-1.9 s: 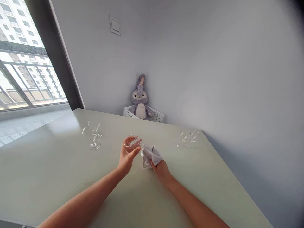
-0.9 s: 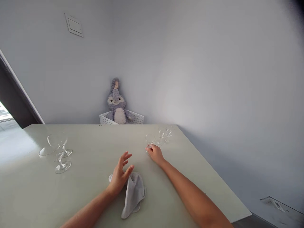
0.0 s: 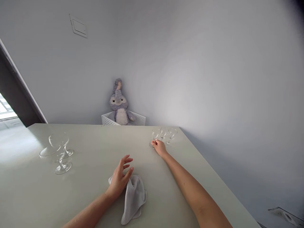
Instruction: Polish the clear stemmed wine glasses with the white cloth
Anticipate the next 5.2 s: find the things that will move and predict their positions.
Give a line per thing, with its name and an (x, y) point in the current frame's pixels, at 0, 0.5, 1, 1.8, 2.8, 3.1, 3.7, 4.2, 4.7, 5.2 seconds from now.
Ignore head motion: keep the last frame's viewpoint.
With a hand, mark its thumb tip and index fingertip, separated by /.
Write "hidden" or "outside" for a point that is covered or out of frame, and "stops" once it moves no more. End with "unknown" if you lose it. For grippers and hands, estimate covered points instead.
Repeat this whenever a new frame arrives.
white cloth: (133, 196) (133, 196) (129, 189) (143, 175) (124, 195) (135, 178) (137, 185) (136, 182) (136, 185) (135, 180)
clear stemmed wine glass: (57, 158) (57, 158) (57, 158) (85, 150) (125, 166) (131, 163) (133, 168) (132, 172) (131, 172) (133, 167)
left hand: (131, 167)/(129, 157) (119, 160)/(118, 155) (52, 150)/(25, 156) (96, 149)/(83, 143) (128, 173)/(134, 161) (126, 167)/(133, 159) (129, 172)/(129, 175) (129, 174)/(129, 180) (128, 176)/(127, 182) (128, 171)/(127, 170)
right hand: (153, 143)/(153, 146) (137, 165)/(136, 165) (130, 181)/(132, 186) (147, 161)/(146, 169) (129, 186)/(126, 169) (137, 168)/(135, 169) (137, 178)/(138, 179) (137, 184)/(139, 182) (138, 186)/(140, 184) (137, 179)/(135, 178)

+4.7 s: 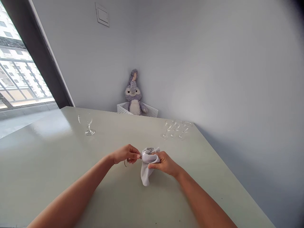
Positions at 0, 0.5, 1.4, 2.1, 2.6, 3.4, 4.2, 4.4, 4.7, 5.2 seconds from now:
white cloth: (148, 164) (148, 160) (160, 141) (155, 153) (152, 149) (144, 171) (144, 172) (150, 153) (150, 150) (137, 180)
clear stemmed wine glass: (143, 155) (145, 151) (139, 144) (149, 152) (148, 146) (143, 150) (140, 147) (139, 147) (134, 143) (129, 140)
left hand: (141, 156)/(139, 161) (141, 152)/(140, 152) (137, 147)/(133, 152) (145, 155)/(148, 149) (143, 152)/(147, 143) (146, 158)/(148, 146) (142, 153)/(145, 145) (144, 148)/(141, 143) (138, 143)/(134, 139) (137, 145)/(128, 137)
right hand: (150, 165)/(152, 164) (149, 160)/(147, 159) (157, 152)/(152, 143) (161, 143)/(158, 143) (159, 148)/(152, 144) (147, 159)/(144, 162) (148, 165)/(142, 162) (148, 160)/(146, 156) (149, 165)/(143, 161) (147, 165)/(141, 156)

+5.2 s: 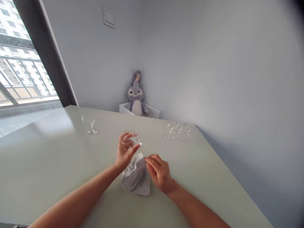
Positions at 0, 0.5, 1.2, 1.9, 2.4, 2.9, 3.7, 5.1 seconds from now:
white cloth: (136, 177) (136, 177) (136, 177) (136, 177) (131, 172) (132, 167) (160, 131) (154, 146)
clear stemmed wine glass: (132, 140) (168, 144) (173, 138) (174, 137) (169, 139) (169, 139) hidden hidden
clear stemmed wine glass: (90, 124) (90, 124) (90, 124) (90, 124) (90, 124) (91, 125) (141, 122) (150, 133)
left hand: (139, 145)/(131, 137) (150, 162)/(151, 147) (146, 157)/(149, 147) (136, 145)/(135, 138) (89, 126)/(77, 128) (98, 127)/(86, 123) (143, 128)/(139, 115) (149, 139)/(150, 129)
right hand: (149, 166)/(143, 157) (162, 147)/(160, 145) (170, 143)/(169, 147) (172, 145)/(173, 142) (124, 191)/(125, 181) (132, 167)/(136, 174) (161, 126)/(158, 122) (155, 141)/(153, 139)

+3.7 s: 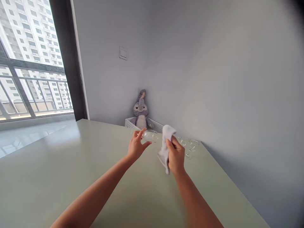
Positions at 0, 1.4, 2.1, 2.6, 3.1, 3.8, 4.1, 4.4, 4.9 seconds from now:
white cloth: (166, 146) (161, 161) (161, 160) (158, 159) (156, 163) (165, 162) (156, 168) (157, 160) (177, 143)
clear stemmed wine glass: (148, 136) (156, 147) (157, 146) (155, 145) (153, 148) (159, 145) (153, 147) (151, 151) (148, 141)
left hand: (149, 142)/(146, 130) (156, 154)/(156, 143) (156, 154)/(155, 144) (154, 151)/(154, 142) (152, 153)/(151, 144) (154, 150)/(154, 145) (149, 148)/(148, 145) (149, 156)/(142, 158) (144, 148)/(138, 151)
right hand: (166, 141)/(164, 137) (162, 155)/(160, 154) (161, 157)/(159, 156) (159, 153)/(159, 154) (158, 154)/(158, 153) (167, 152)/(165, 152) (159, 160)/(155, 152) (160, 163)/(156, 164) (176, 150)/(173, 145)

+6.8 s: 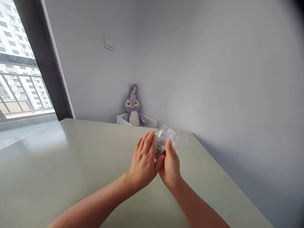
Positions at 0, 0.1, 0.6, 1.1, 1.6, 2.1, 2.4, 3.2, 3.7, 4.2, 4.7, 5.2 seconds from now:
white cloth: (161, 144) (160, 146) (151, 157) (158, 139) (150, 148) (145, 175) (147, 161) (139, 176) (149, 182) (151, 169) (151, 169) (151, 164)
clear stemmed wine glass: (161, 141) (161, 140) (153, 147) (140, 134) (143, 135) (147, 141) (147, 140) (144, 137) (162, 151) (185, 151) (182, 146) (178, 146)
left hand: (160, 153)/(159, 135) (162, 154)/(158, 135) (157, 145)/(156, 139) (144, 133)/(140, 126) (149, 138)/(143, 129) (143, 149)/(152, 134) (150, 143)/(148, 131) (147, 141)/(141, 127) (161, 161)/(161, 142) (157, 168)/(158, 159) (153, 166)/(157, 157) (147, 156)/(149, 154)
right hand: (169, 141)/(156, 136) (170, 140)/(155, 137) (164, 140)/(151, 143) (161, 142)/(156, 135) (148, 148)/(148, 145) (152, 164)/(150, 165) (145, 155)/(144, 154) (143, 157)/(144, 161) (156, 158)/(155, 156) (181, 153)/(181, 154) (178, 151)/(179, 150) (153, 181)/(148, 181)

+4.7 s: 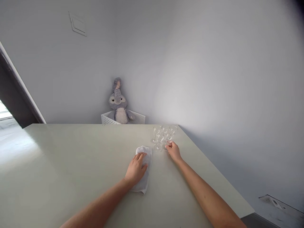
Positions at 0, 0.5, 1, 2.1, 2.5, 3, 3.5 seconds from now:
white cloth: (142, 168) (142, 164) (141, 177) (122, 142) (71, 144) outside (81, 165)
left hand: (144, 165)/(147, 155) (137, 157)/(139, 154) (135, 151)/(138, 151) (134, 147)/(129, 139) (89, 141)/(80, 138) (6, 165)/outside (96, 167)/(92, 156)
right hand: (167, 145)/(168, 144) (145, 180)/(141, 182) (153, 150)/(151, 151) (158, 160)/(156, 163) (157, 163)/(156, 164) (156, 163)/(155, 165) (155, 165)/(154, 166)

